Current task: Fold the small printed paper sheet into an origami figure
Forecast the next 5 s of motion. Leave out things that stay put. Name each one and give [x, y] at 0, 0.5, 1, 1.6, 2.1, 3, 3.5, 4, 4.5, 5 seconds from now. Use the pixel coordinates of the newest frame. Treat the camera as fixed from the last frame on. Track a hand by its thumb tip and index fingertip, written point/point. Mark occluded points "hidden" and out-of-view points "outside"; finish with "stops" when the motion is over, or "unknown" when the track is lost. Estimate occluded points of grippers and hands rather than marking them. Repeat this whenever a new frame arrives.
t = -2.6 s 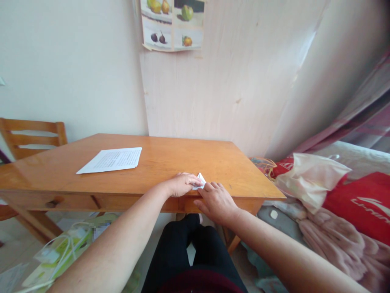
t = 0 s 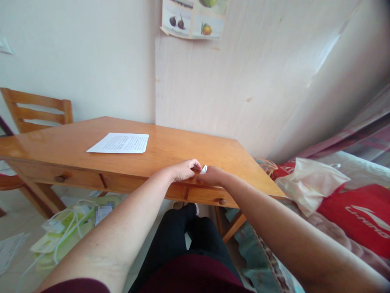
small folded printed origami paper: [204, 170] [203, 171] [205, 172] [207, 175] [207, 174] [218, 164] [211, 173] [203, 169] stops
left hand: [195, 177]/[201, 171] [196, 175]/[201, 171] [200, 179]/[207, 179] [199, 179]/[205, 180] [203, 181]/[203, 176] [208, 169]/[209, 165] [208, 170]/[207, 166] [202, 166]/[200, 165] [200, 168]/[199, 171] [195, 175]/[197, 178]
right hand: [196, 181]/[198, 177] [200, 179]/[201, 180] [208, 180]/[211, 182] [220, 184]/[221, 186] [222, 181]/[219, 179] [225, 164]/[222, 164] [214, 169]/[214, 172] [211, 176]/[206, 172] [208, 177]/[208, 179] [210, 178]/[209, 181]

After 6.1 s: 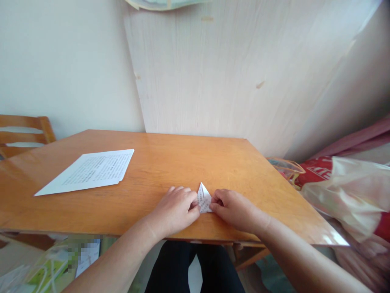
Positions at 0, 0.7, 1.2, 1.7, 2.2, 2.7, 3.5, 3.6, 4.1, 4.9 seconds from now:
left hand: [194, 207]/[192, 211] [196, 207]/[197, 208] [199, 203]/[204, 207] [200, 208]/[203, 206] [201, 209]/[204, 208] [201, 209]/[203, 207] [202, 208]/[204, 207] [201, 208]/[205, 207] [197, 208]/[206, 207] [194, 209]/[203, 208]
right hand: [215, 205]/[215, 209] [214, 205]/[216, 207] [213, 206]/[216, 205] [217, 202]/[217, 204] [210, 212]/[216, 206] [221, 212]/[219, 206] [209, 227]/[204, 222] [209, 228]/[205, 225] [210, 219]/[208, 224] [210, 213]/[207, 212]

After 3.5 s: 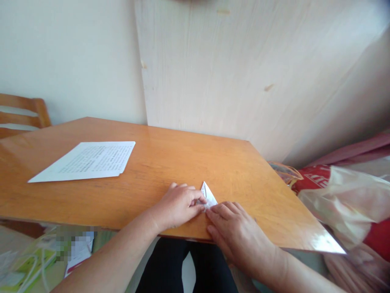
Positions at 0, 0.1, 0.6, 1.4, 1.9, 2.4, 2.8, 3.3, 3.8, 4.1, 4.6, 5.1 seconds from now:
left hand: [204, 207]/[206, 206] [203, 207]/[207, 206] [199, 207]/[208, 206] [197, 208]/[206, 207] [196, 207]/[202, 210] [193, 207]/[200, 209] [199, 207]/[200, 209] stops
right hand: [211, 227]/[206, 222] [211, 228]/[207, 225] [213, 219]/[211, 224] [212, 213]/[209, 212] [208, 212]/[209, 212] [204, 212]/[207, 213] [205, 213]/[209, 214] [206, 213]/[212, 210] [221, 210]/[227, 208] [207, 209]/[219, 207] [215, 211]/[223, 210] [223, 213]/[224, 207]

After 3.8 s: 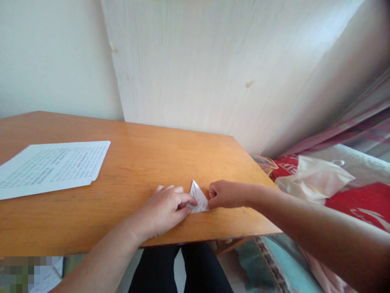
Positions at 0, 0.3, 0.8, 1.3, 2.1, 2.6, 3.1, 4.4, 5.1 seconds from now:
left hand: [190, 208]/[197, 206] [190, 209]/[197, 208] [190, 209]/[197, 206] [189, 209]/[197, 207] [188, 207]/[190, 200] [189, 210]/[190, 206] [183, 201]/[189, 204] [181, 209]/[191, 200] [187, 211]/[193, 194]
right hand: [212, 208]/[217, 205] [198, 209]/[210, 205] [206, 210]/[214, 207] [214, 211]/[214, 205] [219, 195]/[219, 192] [223, 193]/[223, 189] [218, 197]/[209, 191] [216, 198]/[207, 191] [215, 210]/[204, 200]

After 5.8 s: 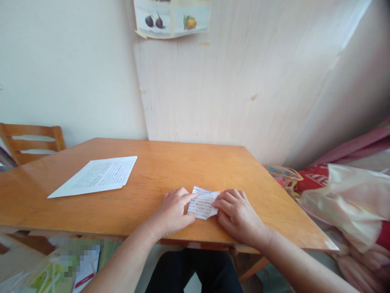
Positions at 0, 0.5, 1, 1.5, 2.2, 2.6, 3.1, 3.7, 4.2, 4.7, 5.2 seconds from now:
small folded printed origami paper: [203, 203] [204, 208] [205, 206] [209, 210] [206, 214] [204, 216] [202, 217] [199, 214] [200, 218] [201, 197] [199, 189]
left hand: [191, 213]/[198, 198] [197, 207]/[201, 202] [196, 214]/[203, 201] [191, 208]/[198, 211] [186, 214]/[188, 215] [187, 222]/[191, 218] [192, 224]/[193, 216] [197, 224]/[194, 208] [191, 215]/[194, 209] [194, 193]/[199, 191] [192, 188]/[199, 181]
right hand: [220, 210]/[214, 210] [209, 227]/[212, 228] [219, 201]/[213, 203] [225, 216]/[216, 220] [223, 229]/[215, 224] [219, 231]/[222, 235] [218, 228]/[214, 230] [214, 214]/[212, 216] [211, 213]/[210, 212] [214, 193]/[211, 194] [207, 188]/[204, 189]

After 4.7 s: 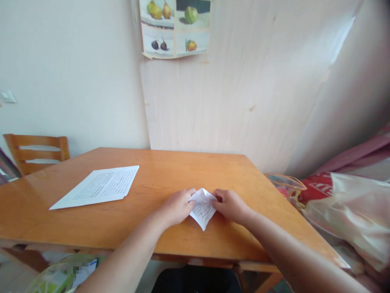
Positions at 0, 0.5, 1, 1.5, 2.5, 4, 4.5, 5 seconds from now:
small folded printed origami paper: [203, 208] [200, 200] [201, 201] [201, 201] [201, 203] [203, 206] stops
left hand: [195, 204]/[200, 202] [194, 199]/[200, 192] [192, 199]/[199, 191] [191, 199]/[199, 190] [184, 195]/[188, 196] [192, 199]/[190, 200] stops
right hand: [216, 204]/[213, 205] [208, 199]/[206, 200] [207, 193]/[207, 199] [203, 187]/[204, 192] [207, 199]/[207, 200] stops

